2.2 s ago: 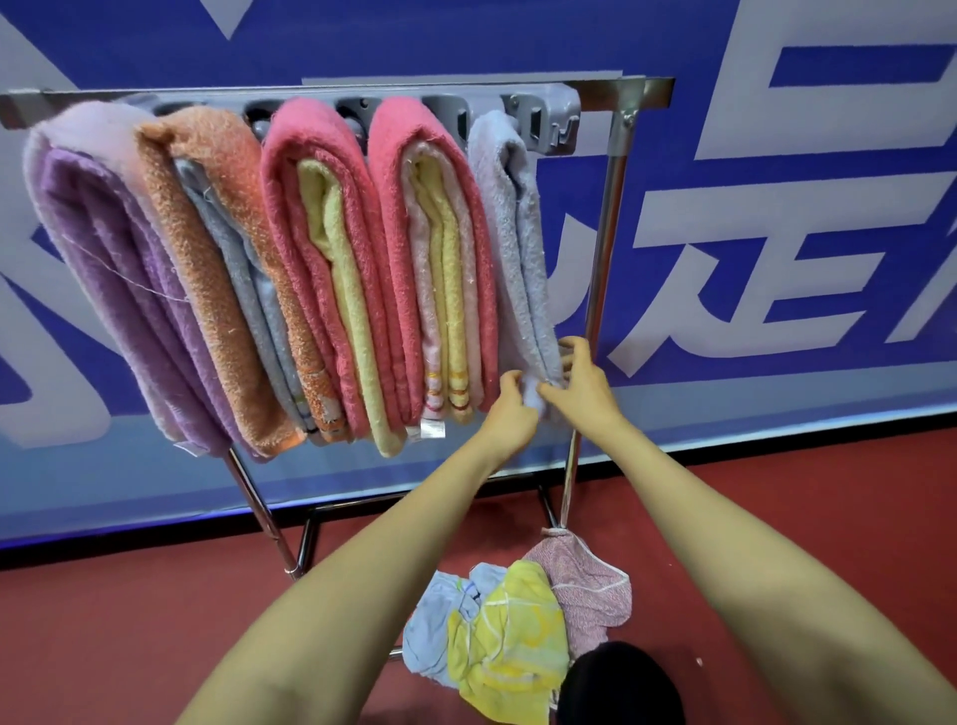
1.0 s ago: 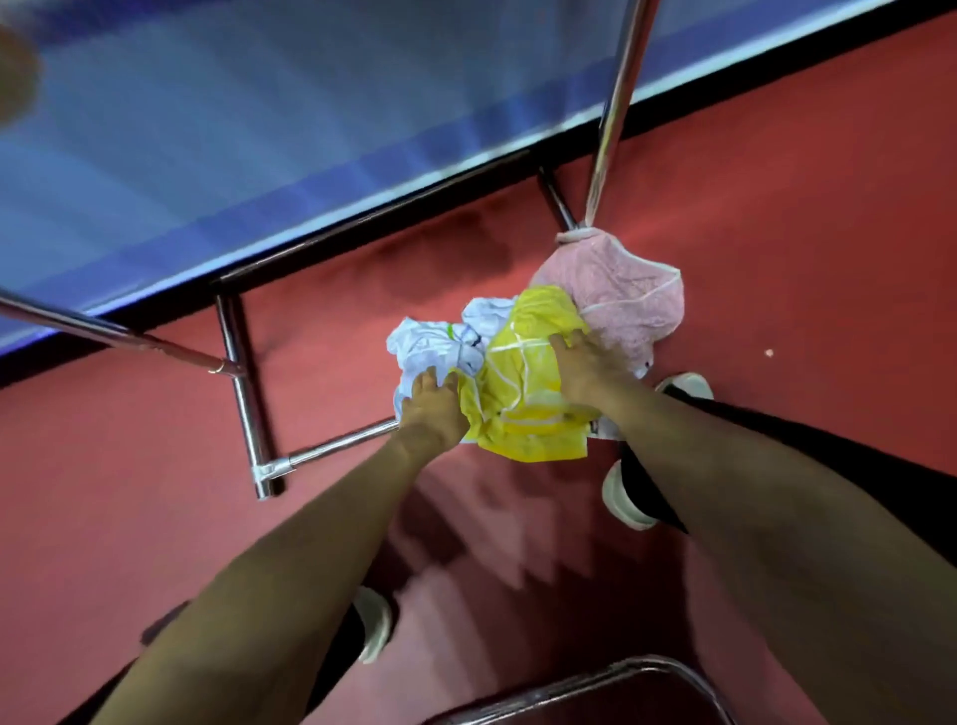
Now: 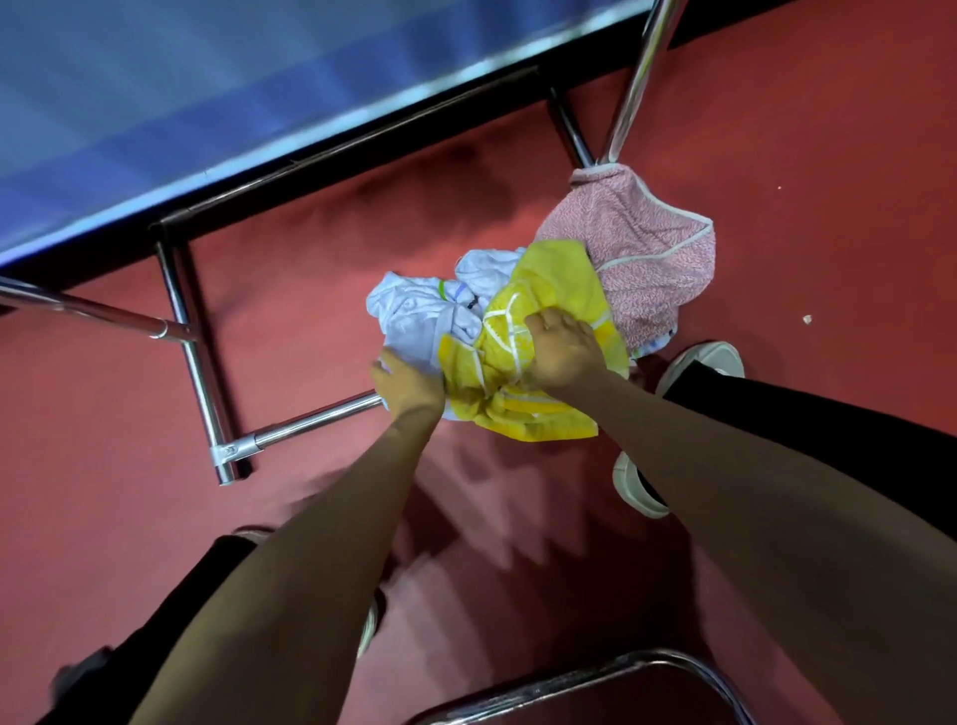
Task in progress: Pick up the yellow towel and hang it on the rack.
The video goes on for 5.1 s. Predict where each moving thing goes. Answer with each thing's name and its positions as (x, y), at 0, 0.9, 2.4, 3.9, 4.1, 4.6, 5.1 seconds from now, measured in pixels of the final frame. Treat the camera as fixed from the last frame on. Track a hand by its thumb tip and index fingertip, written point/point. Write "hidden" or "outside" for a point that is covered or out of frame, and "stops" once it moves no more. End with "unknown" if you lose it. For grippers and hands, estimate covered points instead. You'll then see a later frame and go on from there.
yellow towel: (526, 344) (527, 406) (337, 559) (360, 431) (356, 430) (340, 443) (342, 517)
left hand: (432, 369)/(395, 355) (460, 336)/(443, 343) (288, 378)/(259, 351) (114, 382)/(117, 342) (110, 348)/(129, 353) (170, 330)/(136, 296) (357, 353)/(307, 290)
right hand: (525, 365)/(531, 318) (491, 296)/(489, 300) (319, 306)/(306, 313) (617, 153)/(586, 154) (622, 160)/(558, 130) (462, 277)/(429, 226) (361, 325)/(311, 279)

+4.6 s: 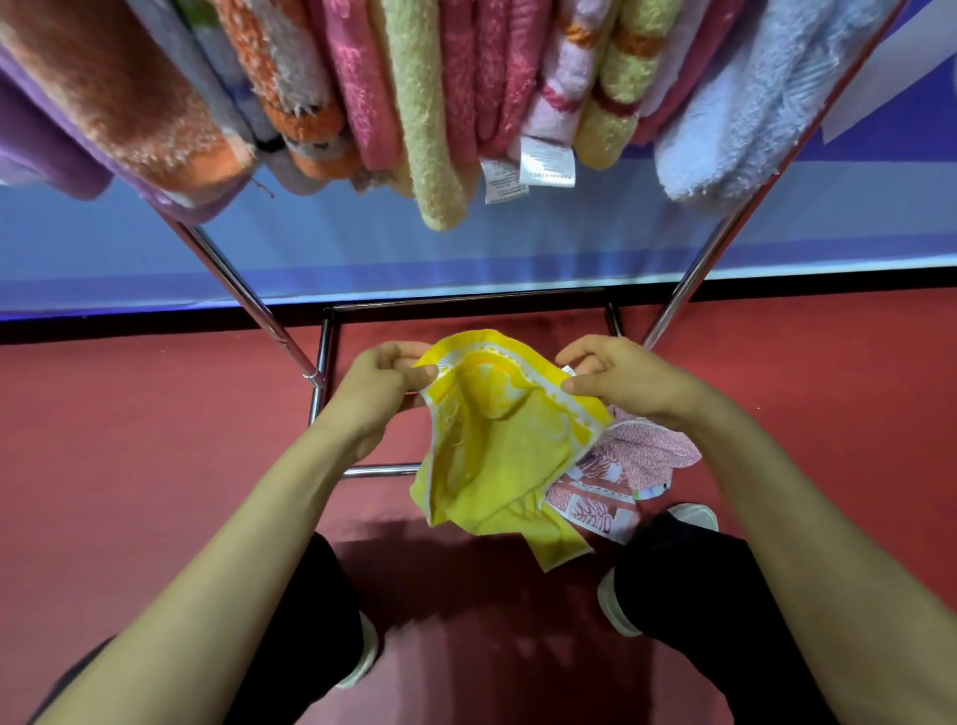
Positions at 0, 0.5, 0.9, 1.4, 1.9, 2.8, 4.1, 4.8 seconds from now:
yellow towel: (498, 437) (492, 467) (492, 466) (485, 444) (500, 475) hidden hidden hidden
left hand: (437, 371)/(435, 354) (517, 401)/(503, 372) (487, 380)/(498, 374) (448, 368)/(476, 372) (448, 398)/(414, 363) unknown
right hand: (561, 387)/(552, 362) (517, 393)/(505, 368) (510, 375)/(518, 368) (570, 369)/(573, 359) (584, 397)/(617, 379) unknown

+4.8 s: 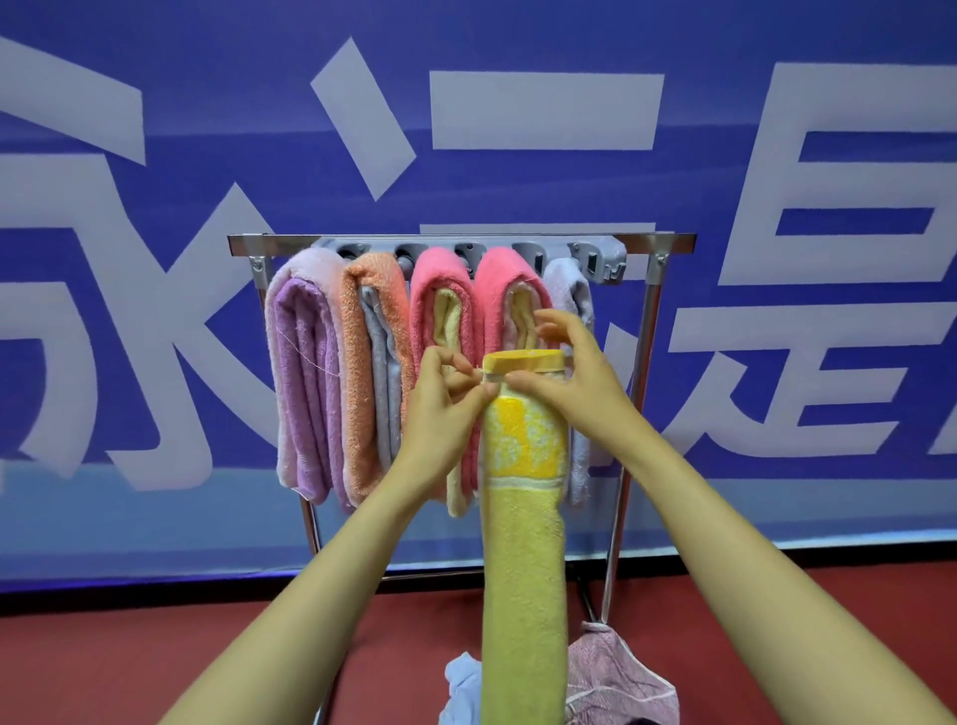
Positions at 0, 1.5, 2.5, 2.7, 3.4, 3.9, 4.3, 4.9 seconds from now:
yellow towel: (523, 546) (507, 528) (534, 528) (542, 532) (525, 533) (529, 514) (531, 480) (510, 517)
left hand: (502, 384)/(472, 371) (514, 483)/(493, 473) (519, 485)/(502, 463) (527, 503)/(515, 478) (535, 412)/(523, 395) (503, 438)/(512, 376) (494, 417)/(495, 349) (503, 419)/(509, 355)
right hand: (507, 376)/(526, 328) (551, 345)/(530, 338) (537, 333)/(525, 323) (545, 334)/(531, 327) (582, 416)/(588, 413) (561, 387)/(538, 412) (558, 371)/(558, 361) (551, 380)/(562, 371)

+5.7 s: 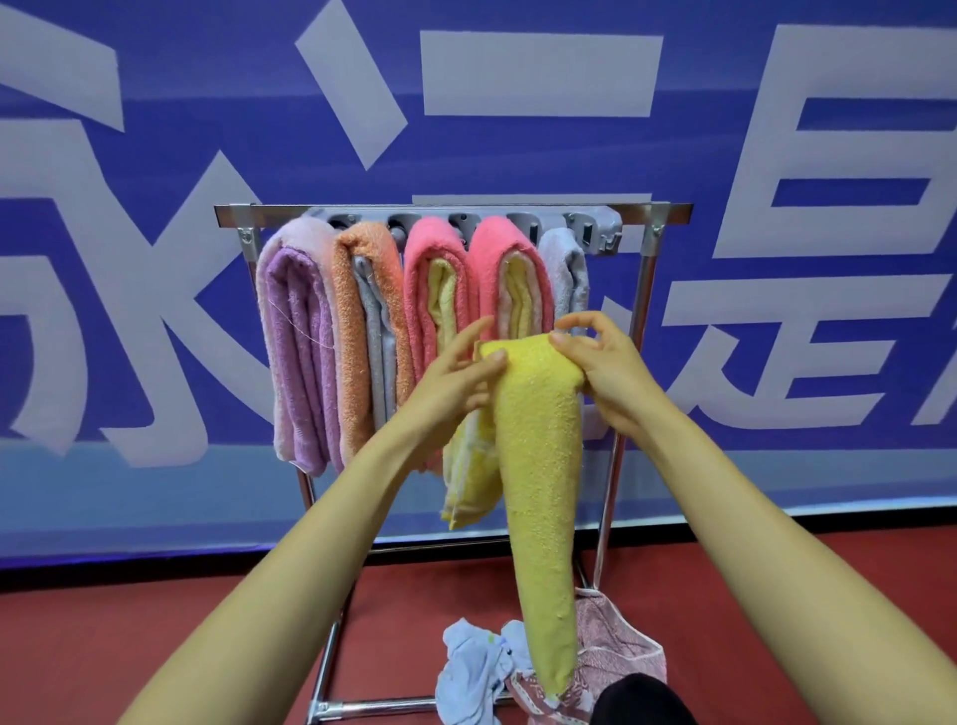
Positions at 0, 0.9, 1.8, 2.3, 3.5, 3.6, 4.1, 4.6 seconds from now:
yellow towel: (532, 471) (510, 452) (501, 471) (537, 489) (559, 467) (560, 470) (561, 445) (600, 367)
left hand: (505, 366)/(496, 319) (472, 362)/(462, 319) (494, 382)/(496, 331) (507, 387)/(517, 347) (575, 353)/(571, 350) (579, 344)/(572, 336) (576, 346)/(581, 349) (600, 226)/(605, 234)
right hand: (549, 337)/(552, 326) (525, 430)/(529, 422) (545, 362)/(556, 336) (541, 386)/(561, 381) (589, 333)/(583, 330) (586, 344)/(577, 345) (609, 325)/(604, 315) (609, 217)/(600, 214)

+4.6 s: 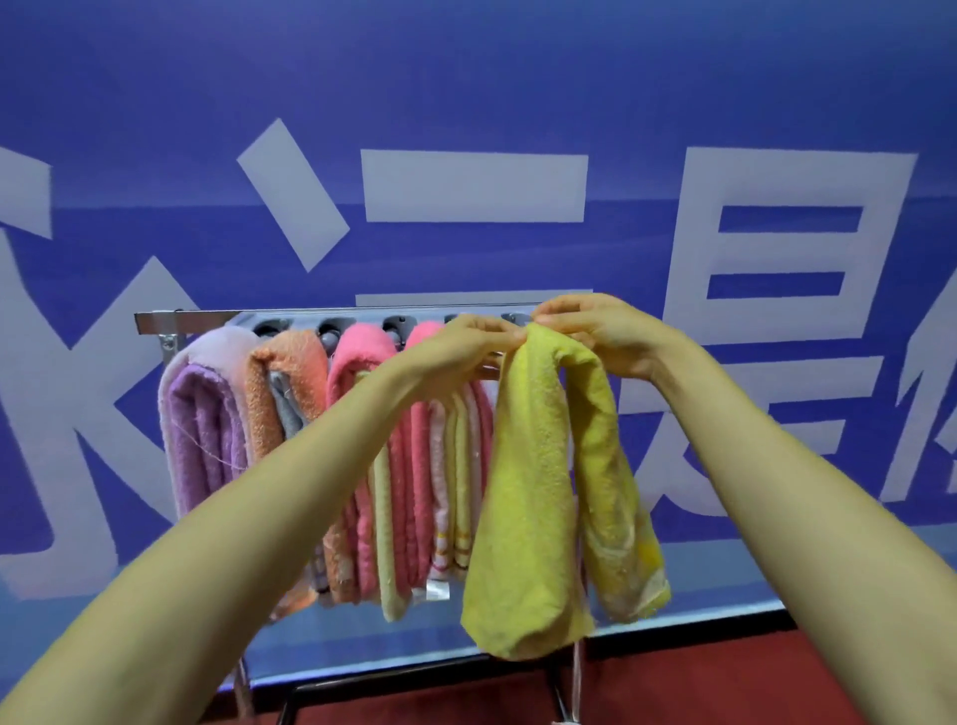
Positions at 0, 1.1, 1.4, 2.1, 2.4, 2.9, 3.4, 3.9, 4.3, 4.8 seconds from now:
yellow towel: (538, 486) (499, 463) (496, 469) (517, 472) (528, 472) (502, 433) (513, 462) (500, 470) (487, 465) (512, 445)
gray towel: (451, 514) (451, 514) (451, 514) (451, 514) (451, 514) (451, 514) (451, 514) (549, 430) (541, 456) (578, 455)
left hand: (529, 337)/(533, 345) (478, 331)/(484, 333) (481, 316)/(473, 333) (542, 380)/(487, 358) (522, 408)/(484, 357) (539, 463)/(503, 408) (509, 472)/(482, 433) (483, 475)/(464, 457) (457, 466)/(443, 444) (533, 507)/(516, 459)
right hand: (537, 326)/(529, 323) (509, 355)/(501, 327) (502, 372)/(526, 327) (536, 356)/(535, 323) (540, 347)/(535, 311) (525, 368)/(537, 335) (515, 428)/(538, 388) (508, 422)/(539, 393) (496, 441)/(551, 391) (562, 429)/(587, 379)

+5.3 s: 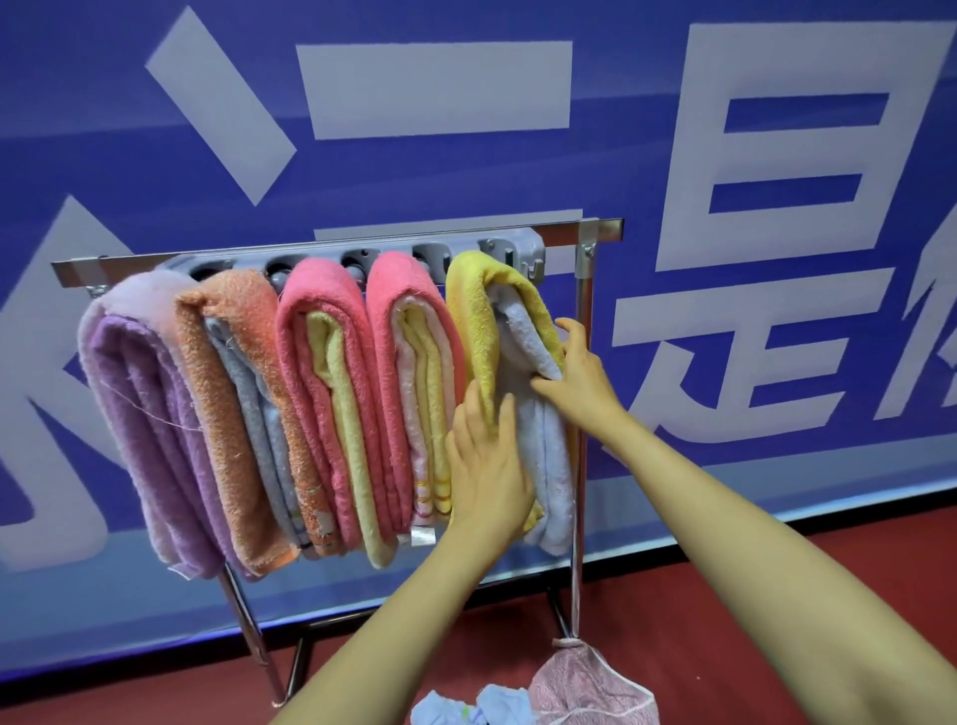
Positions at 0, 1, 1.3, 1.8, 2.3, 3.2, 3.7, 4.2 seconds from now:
yellow towel: (483, 374) (478, 384) (477, 384) (463, 373) (472, 383) (494, 374) (513, 378) (504, 376)
gray towel: (538, 411) (551, 418) (546, 422) (533, 416) (499, 427) (506, 393) (539, 402) (536, 400)
left hand: (508, 450)/(503, 401) (481, 487)/(481, 469) (520, 513)/(505, 494) (474, 493)/(477, 462) (489, 514)/(494, 504) (542, 478)/(511, 430) (518, 509)/(492, 453) (531, 476)/(532, 468)
right hand: (534, 377)/(555, 321) (535, 377)/(554, 322) (539, 378)/(558, 323) (542, 370)/(565, 314) (490, 402)/(535, 348) (506, 410)/(546, 368) (537, 377)/(575, 324) (523, 389)/(562, 331)

